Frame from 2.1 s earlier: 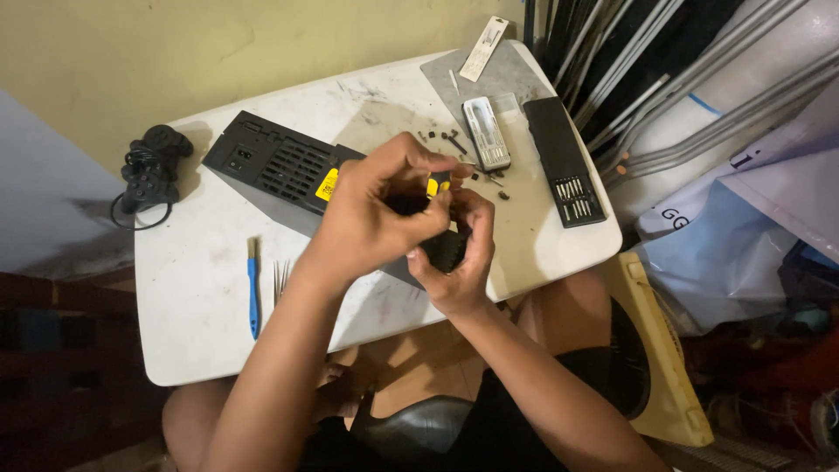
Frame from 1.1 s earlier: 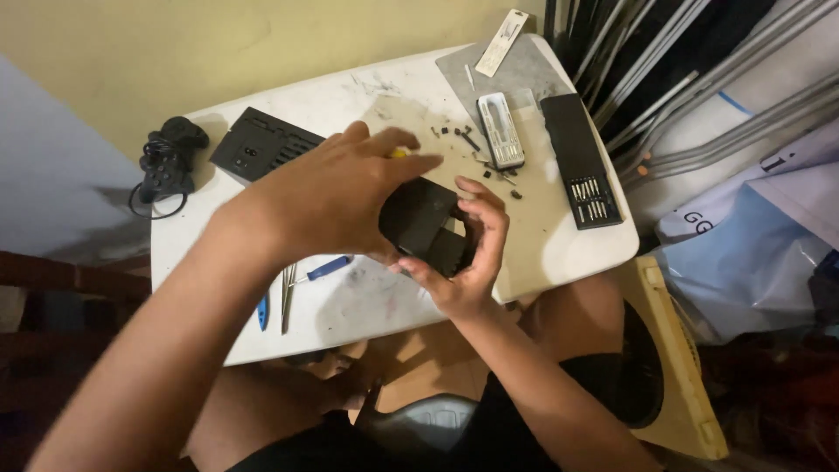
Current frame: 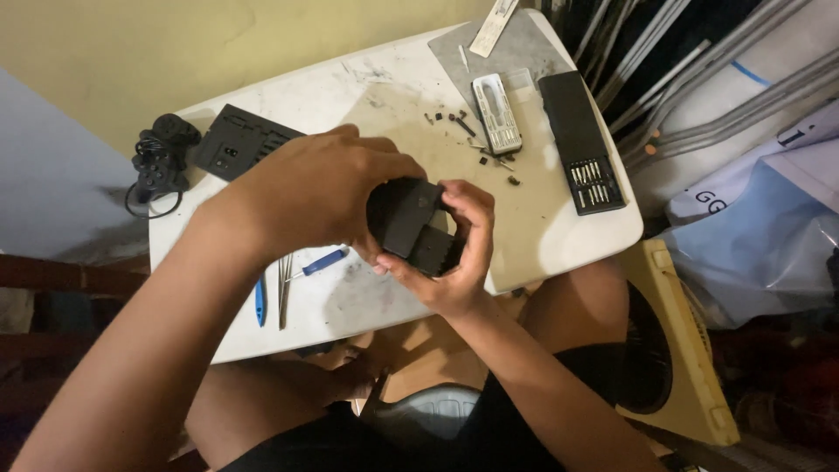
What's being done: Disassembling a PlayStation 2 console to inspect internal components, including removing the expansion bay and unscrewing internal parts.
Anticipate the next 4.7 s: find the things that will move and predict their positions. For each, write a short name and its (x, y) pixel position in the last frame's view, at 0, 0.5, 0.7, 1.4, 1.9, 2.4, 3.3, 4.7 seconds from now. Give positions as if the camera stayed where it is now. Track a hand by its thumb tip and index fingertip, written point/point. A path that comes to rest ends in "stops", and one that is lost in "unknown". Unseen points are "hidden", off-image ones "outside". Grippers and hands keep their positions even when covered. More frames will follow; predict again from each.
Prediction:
black PlayStation 2 console: (338, 189) (322, 195) (317, 201) (355, 258) (362, 259) (367, 251) (368, 241) (377, 234)
yellow and black stubby screwdriver: hidden hidden hidden hidden hidden hidden (266, 257) (292, 268)
left hand: (374, 261)/(413, 199) (363, 266)/(412, 208) (379, 254)/(408, 202) (334, 337)/(325, 222) (334, 365)/(316, 234) (336, 361)/(281, 273) (343, 358)/(316, 269) (368, 355)/(346, 264)
right hand: (387, 257)/(445, 196) (398, 279)/(444, 211) (396, 282)/(440, 218) (431, 293)/(385, 256) (429, 301)/(372, 273) (438, 289)/(390, 261) (476, 291)/(428, 248) (469, 265)/(435, 248)

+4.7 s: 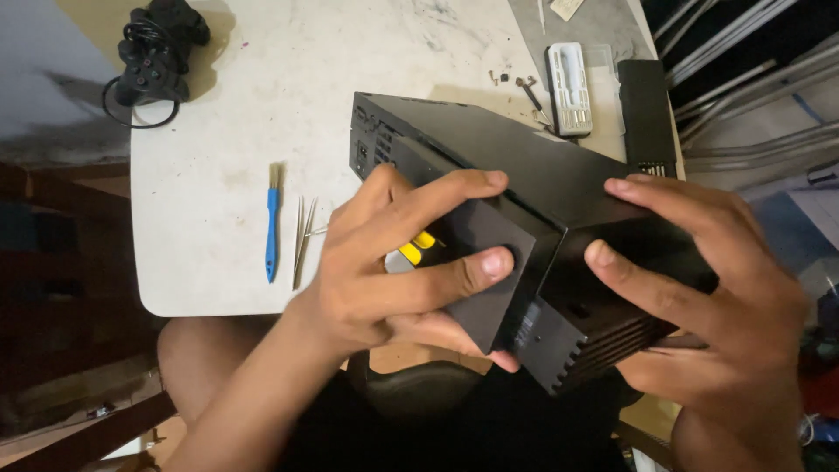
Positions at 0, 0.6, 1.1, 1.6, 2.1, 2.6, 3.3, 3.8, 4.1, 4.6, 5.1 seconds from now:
black PlayStation 2 console: (524, 223) (506, 223) (496, 214) (498, 213) (506, 207) (507, 202) (522, 204) (535, 199) (546, 197) (578, 210) (612, 203)
yellow and black stubby screwdriver: (414, 249) (392, 241) (400, 250) (418, 235) (430, 229) (434, 218) (442, 196) (465, 190) (453, 168) (511, 165) (503, 133)
left hand: (509, 376)/(502, 260) (472, 316)/(468, 248) (462, 289)/(469, 247) (468, 258)/(475, 242) (489, 306)/(486, 230) (503, 374)/(496, 183) (465, 228)/(411, 159) (500, 218)/(444, 153) (477, 198)/(434, 139) (526, 197)/(519, 108) (520, 161)/(507, 68)
right hand: (625, 279)/(594, 253) (585, 286)/(576, 238) (501, 351)/(506, 239) (479, 365)/(502, 225) (487, 353)/(520, 220) (500, 369)/(548, 199) (521, 295)/(548, 179) (563, 275)/(567, 172) (577, 271)/(597, 162) (608, 276)/(611, 158) (605, 279)/(620, 139)

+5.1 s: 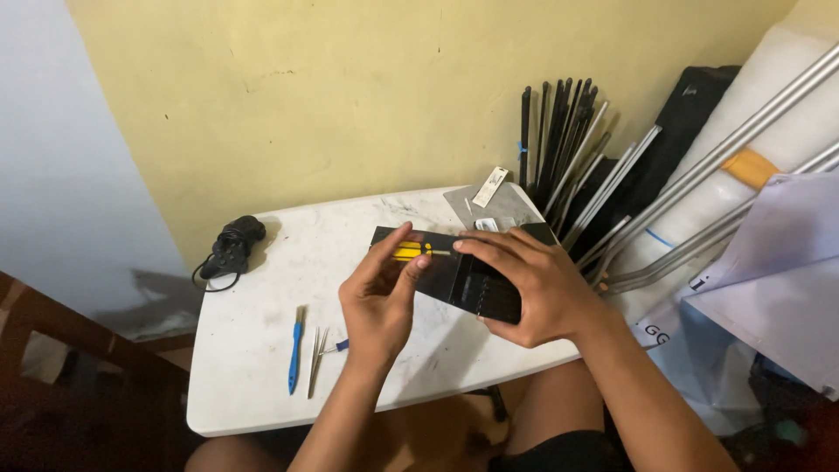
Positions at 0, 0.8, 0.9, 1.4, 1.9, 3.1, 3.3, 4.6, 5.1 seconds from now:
black PlayStation 2 console: (465, 273) (464, 280) (463, 282) (448, 293) (448, 297) (462, 276) (457, 285) stops
yellow and black stubby screwdriver: (416, 250) (415, 239) (416, 237) (390, 263) (393, 276) (437, 260) (434, 261) (415, 269) (416, 268)
left hand: (426, 261)/(412, 228) (427, 241)/(408, 212) (428, 241)/(409, 209) (399, 261)/(381, 250) (386, 277)/(375, 270) (438, 258)/(410, 279) (434, 260)/(392, 285) (441, 273)/(447, 267) (440, 275)/(439, 278)
right hand: (481, 315)/(453, 245) (480, 318)/(448, 252) (481, 322)/(447, 255) (470, 335)/(424, 272) (461, 337)/(428, 284) (482, 313)/(461, 250) (481, 321)/(453, 260) (482, 322)/(461, 254) (480, 327)/(458, 260)

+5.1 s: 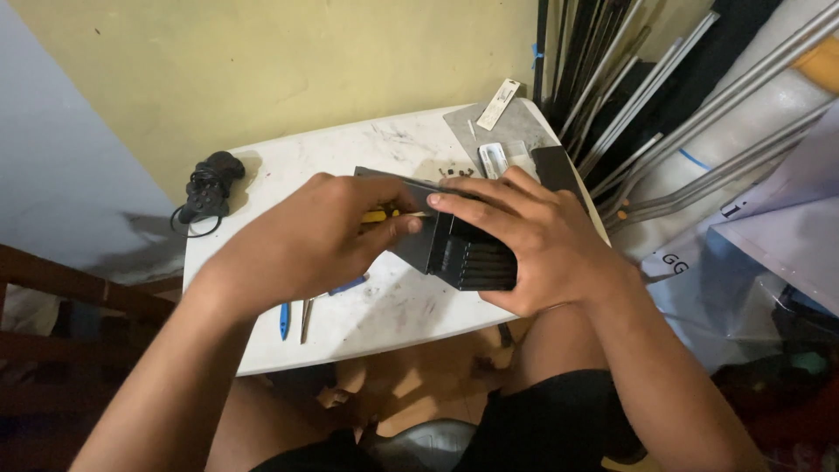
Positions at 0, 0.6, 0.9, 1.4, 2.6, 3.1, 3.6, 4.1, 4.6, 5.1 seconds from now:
black PlayStation 2 console: (446, 229) (445, 225) (446, 228) (450, 228) (441, 234) (439, 234) (434, 237) (436, 241) (435, 244) (431, 247)
yellow and black stubby screwdriver: (384, 215) (398, 204) (405, 198) hidden (388, 229) (382, 231) (375, 233) (374, 234) (373, 235) (395, 256)
left hand: (413, 223)/(416, 225) (403, 229)/(412, 209) (397, 207)/(394, 219) (434, 219)/(409, 229) (405, 239)/(377, 270) (355, 227)/(378, 245) (397, 237)/(383, 255) (371, 245)/(390, 248) (400, 241)/(358, 270) (386, 274)/(372, 283)
right hand: (470, 277)/(440, 202) (476, 265)/(443, 192) (476, 267)/(442, 195) (479, 276)/(458, 183) (469, 287)/(443, 199) (466, 285)/(441, 193) (459, 291)/(430, 207) (460, 292)/(426, 210) (457, 296)/(426, 212) (450, 306)/(422, 225)

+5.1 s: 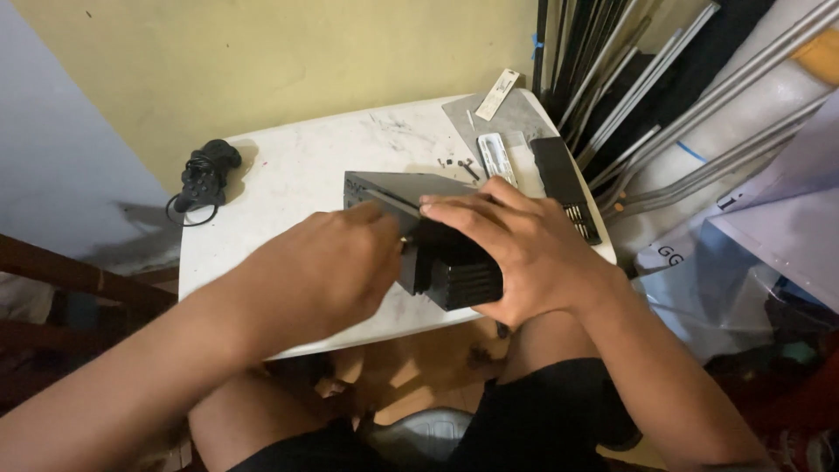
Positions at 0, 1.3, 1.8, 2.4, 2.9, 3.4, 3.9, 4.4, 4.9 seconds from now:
yellow and black stubby screwdriver: (399, 241) (392, 241) (350, 229) (384, 241) (373, 235) (393, 228) (387, 244) (385, 248) (364, 257)
left hand: (390, 260)/(376, 268) (414, 305)/(428, 217) (362, 236)/(381, 220) (407, 242)/(413, 252) (402, 236)/(389, 270) (378, 241)/(380, 241) (393, 248)/(375, 285) (390, 257)/(389, 250) (390, 260)/(378, 275)
right hand: (454, 293)/(427, 210) (453, 298)/(438, 214) (467, 288)/(428, 229) (470, 273)/(451, 200) (464, 281)/(438, 211) (464, 276)/(426, 206) (450, 290)/(415, 231) (449, 286)/(416, 219) (451, 287)/(410, 228)

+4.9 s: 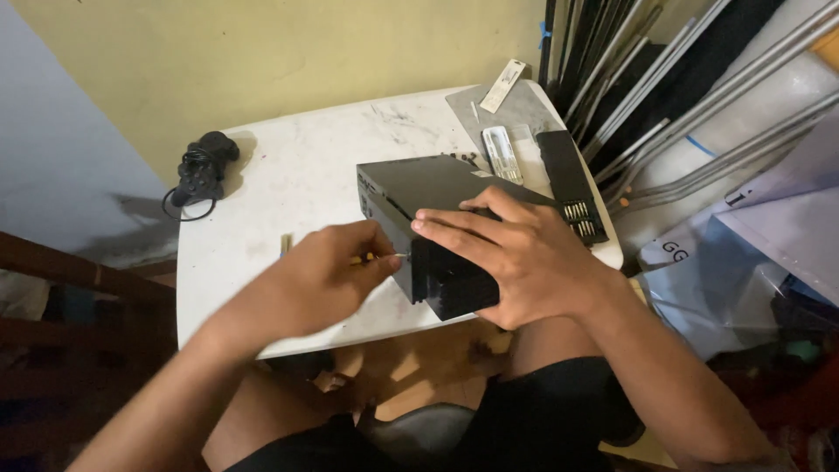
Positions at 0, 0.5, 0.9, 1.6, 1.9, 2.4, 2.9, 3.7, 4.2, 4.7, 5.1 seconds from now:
yellow and black stubby screwdriver: (368, 258) (394, 249) (372, 273) (373, 254) (380, 267) (404, 250) hidden hidden (387, 255) (386, 247) (403, 244)
left hand: (396, 261)/(382, 277) (392, 255)/(392, 255) (385, 273)/(380, 304) (391, 255)/(385, 278) (400, 256)/(407, 270) (410, 245)/(411, 267) (393, 254)/(396, 267) (400, 255)/(389, 218) (390, 264)/(408, 246) (385, 255)/(405, 266) (397, 261)/(412, 235)
right hand: (458, 289)/(417, 229) (469, 286)/(426, 212) (467, 294)/(421, 236) (460, 294)/(432, 224) (461, 296)/(436, 224) (482, 287)/(441, 220) (463, 281)/(445, 207) (471, 287)/(441, 212) (462, 288)/(434, 216) (463, 287)/(435, 212) (463, 283)/(448, 203)

